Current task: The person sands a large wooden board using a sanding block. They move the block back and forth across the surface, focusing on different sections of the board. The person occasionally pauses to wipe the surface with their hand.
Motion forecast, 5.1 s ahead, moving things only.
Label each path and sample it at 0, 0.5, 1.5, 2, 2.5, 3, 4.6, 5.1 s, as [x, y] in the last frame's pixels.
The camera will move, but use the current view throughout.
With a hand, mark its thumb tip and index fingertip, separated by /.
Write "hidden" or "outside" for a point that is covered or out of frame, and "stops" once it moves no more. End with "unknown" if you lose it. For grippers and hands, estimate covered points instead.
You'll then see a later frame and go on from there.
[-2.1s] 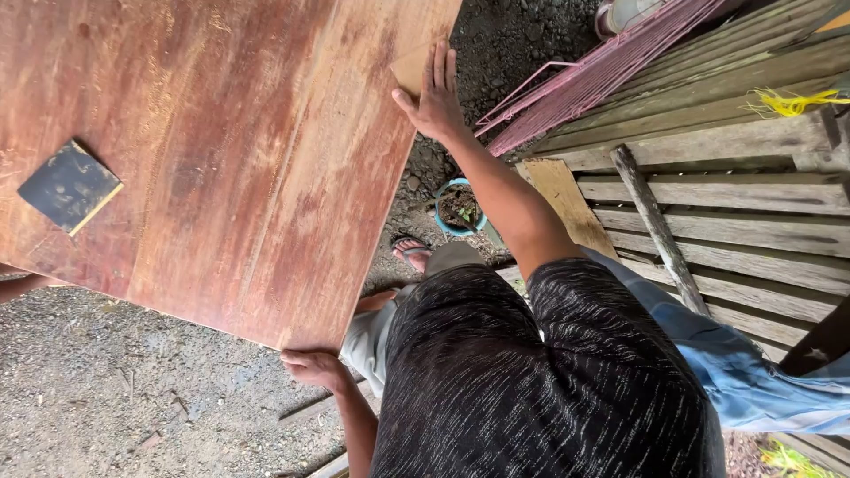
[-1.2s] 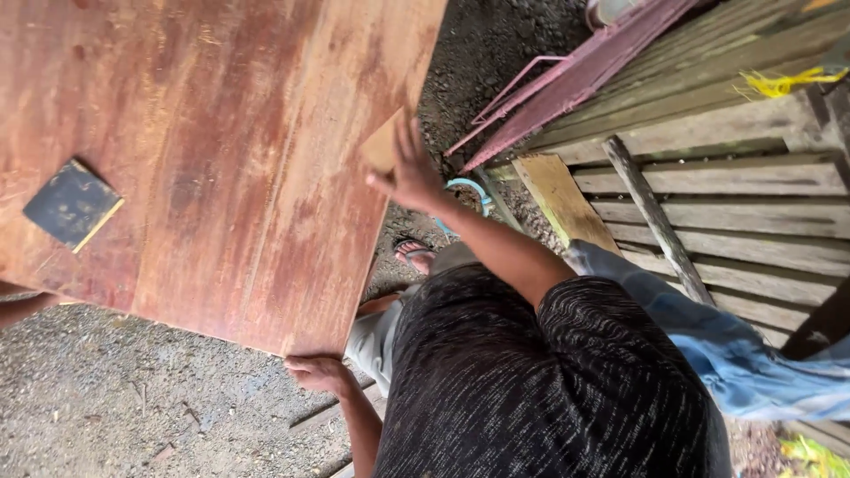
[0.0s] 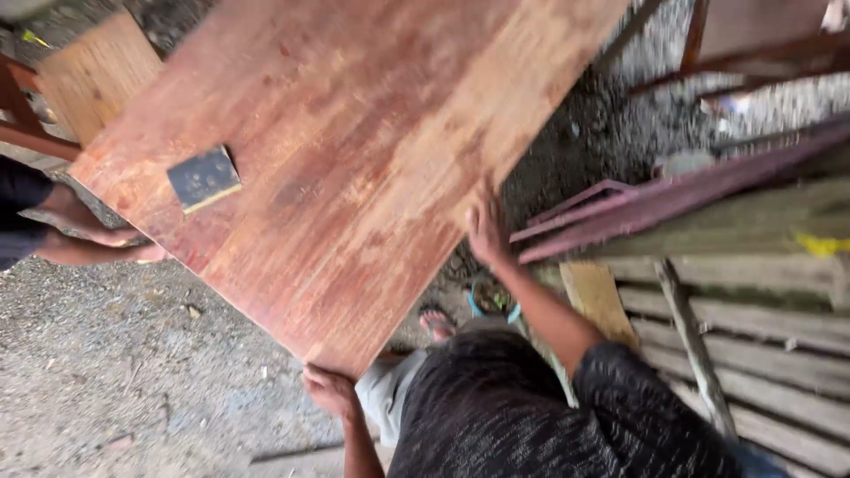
tan sandpaper block: [477, 208] [458, 227] [462, 231] [498, 154] [492, 166] [456, 232] hidden [478, 206]
right hand: [466, 207]/[475, 182] [454, 228]/[467, 200] [437, 246]/[474, 212] [505, 150]/[508, 138] [496, 158]/[521, 144] [435, 237]/[475, 218] unknown

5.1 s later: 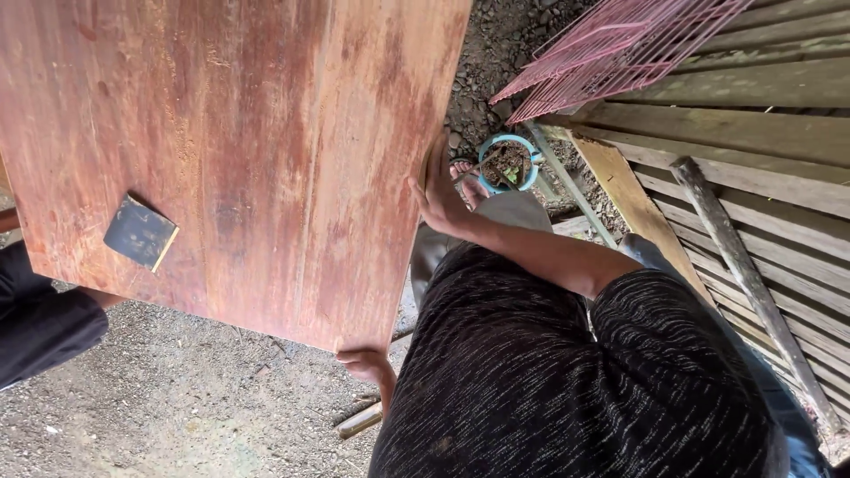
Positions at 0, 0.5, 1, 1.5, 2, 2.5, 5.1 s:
tan sandpaper block: [430, 165] [441, 105] [453, 37] [448, 8] hidden hidden outside
left hand: [336, 352]/[352, 349] [334, 346]/[349, 341] [346, 346]/[345, 353] [346, 342]/[336, 349] [333, 349]/[349, 346] [340, 344]/[348, 337] outside
right hand: [409, 175]/[439, 134] outside [441, 52]/[469, 12] [444, 25]/outside unknown

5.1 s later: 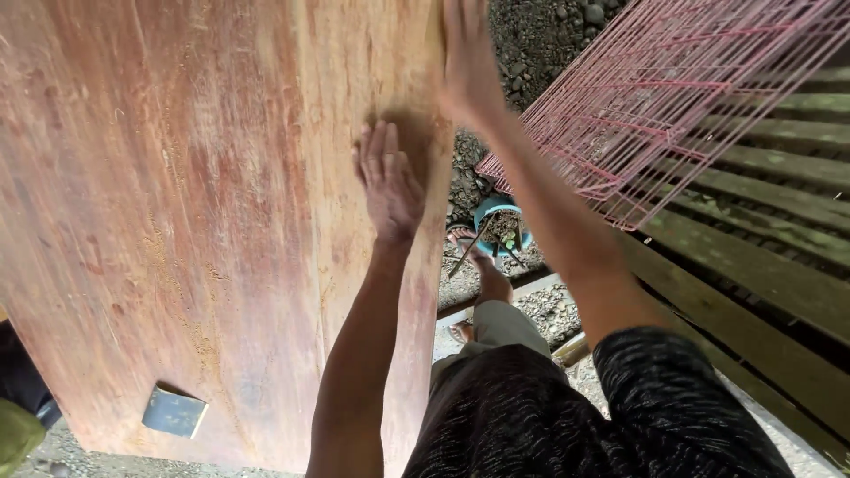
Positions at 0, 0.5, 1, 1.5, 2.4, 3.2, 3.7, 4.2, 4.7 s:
tan sandpaper block: [442, 29] [434, 220] [438, 224] [442, 229] [439, 166] [428, 72] [418, 259] [434, 377] [447, 458]
left hand: [400, 158]/[393, 126] [379, 148]/[384, 140] [395, 144]/[389, 119] [395, 147]/[396, 118] [390, 147]/[389, 122] [381, 136]/[369, 104] [418, 339]/[415, 338] [440, 428]/[426, 419] [433, 471]/[417, 462]
right hand: [435, 32]/outside [425, 237]/[429, 210] outside [427, 243]/[448, 197] [422, 180]/[437, 132] [438, 84]/[437, 45] [405, 276]/[413, 241] [422, 387]/[425, 365] [454, 468]/[439, 464]

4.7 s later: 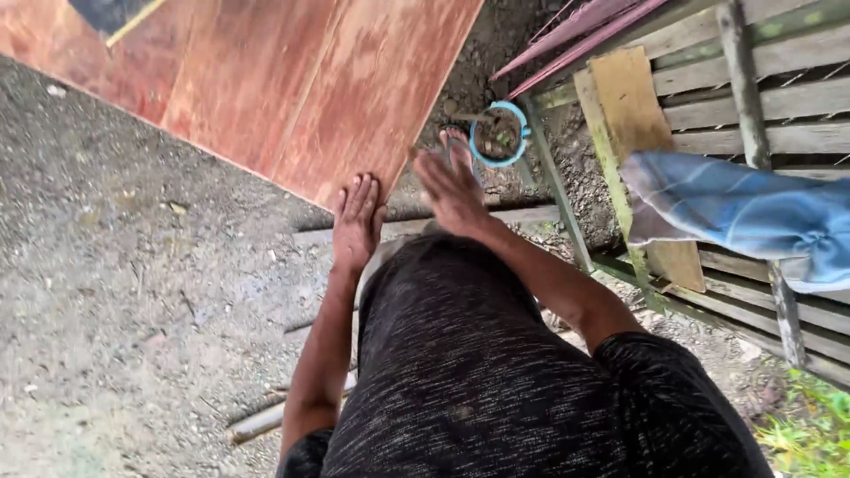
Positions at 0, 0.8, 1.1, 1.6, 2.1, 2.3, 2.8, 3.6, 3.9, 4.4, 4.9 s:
tan sandpaper block: [421, 163] [381, 168] [385, 150] [383, 112] [365, 108] [372, 100] [368, 69] [361, 95] [345, 151] [334, 132] [279, 153]
left hand: [387, 208]/[377, 179] [358, 218]/[334, 206] [359, 219]/[329, 205] [354, 214]/[343, 204] [328, 196]/[310, 188] [324, 198]/[307, 187] [325, 202]/[305, 192] [333, 191]/[313, 184] [332, 189]/[299, 172] [363, 136]/[327, 126] [308, 133]/[275, 152]
right hand: [420, 193]/[411, 163] [396, 188]/[364, 169] [382, 187]/[359, 149] [382, 141]/[369, 106] [369, 129]/[346, 93] [379, 128]/[354, 90] [361, 92]/[357, 49] [364, 132]/[343, 101] [353, 153]/[325, 121] outside outside

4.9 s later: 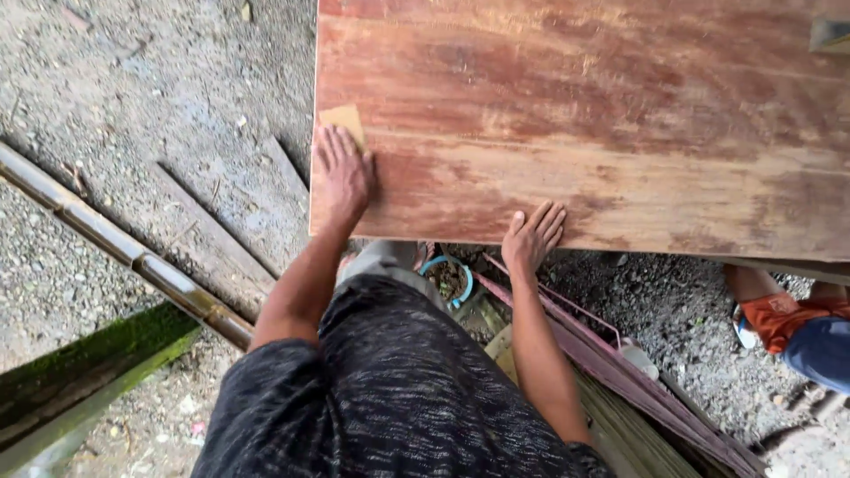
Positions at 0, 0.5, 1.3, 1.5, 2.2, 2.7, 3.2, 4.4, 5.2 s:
tan sandpaper block: [341, 134] [355, 139] [430, 156] [358, 171] [365, 190] [379, 193] [401, 199] [487, 176] [421, 203]
left hand: [370, 153]/[341, 129] [374, 162]/[352, 133] [428, 181]/[447, 167] [353, 191]/[378, 173] [370, 190]/[356, 162] [367, 175]/[367, 192] [310, 170]/[316, 181] [307, 185]/[314, 196] [317, 162]/[325, 167]
right hand: [520, 211]/[550, 200] [530, 222]/[568, 217] [540, 205]/[580, 209] [541, 209]/[579, 210] [541, 208]/[576, 206] [398, 216]/[375, 178] [405, 199]/[387, 205] [484, 193]/[499, 159] [403, 199]/[423, 177]

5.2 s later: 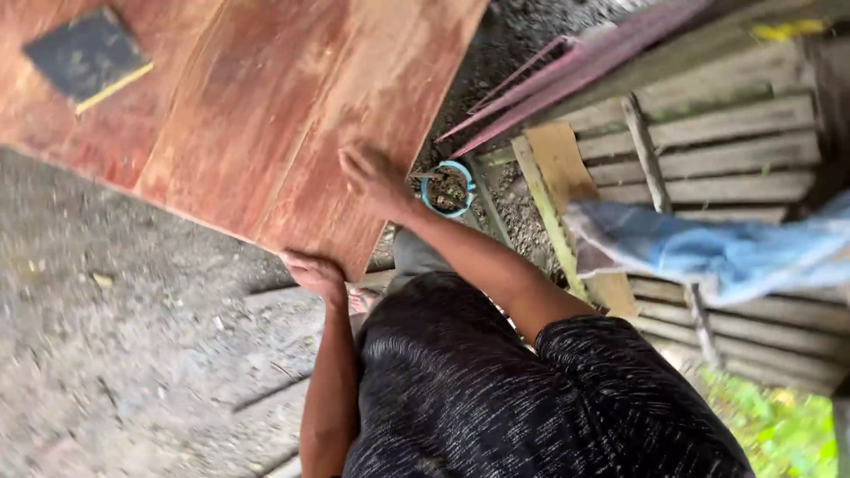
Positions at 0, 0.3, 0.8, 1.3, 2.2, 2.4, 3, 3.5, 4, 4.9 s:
tan sandpaper block: [360, 166] [339, 215] [360, 211] [376, 158] [392, 166] [363, 233] [391, 176] [375, 209] [403, 163] [370, 212]
left hand: [283, 250]/[289, 246] [289, 248]/[293, 242] [285, 239]/[287, 235] [282, 243]/[301, 237] [276, 244]/[282, 240] [275, 244]/[279, 244] [278, 248]/[294, 240] [280, 247]/[293, 240] [356, 267]/[284, 264] [359, 274]/[312, 251]
right hand: [349, 182]/[335, 152] [325, 246]/[312, 212] [355, 238]/[329, 219] [386, 171]/[365, 171] [393, 191]/[375, 177] [366, 257]/[346, 241] [422, 200]/[375, 168] [405, 227]/[351, 205] [417, 182]/[382, 154] [362, 217]/[366, 231]

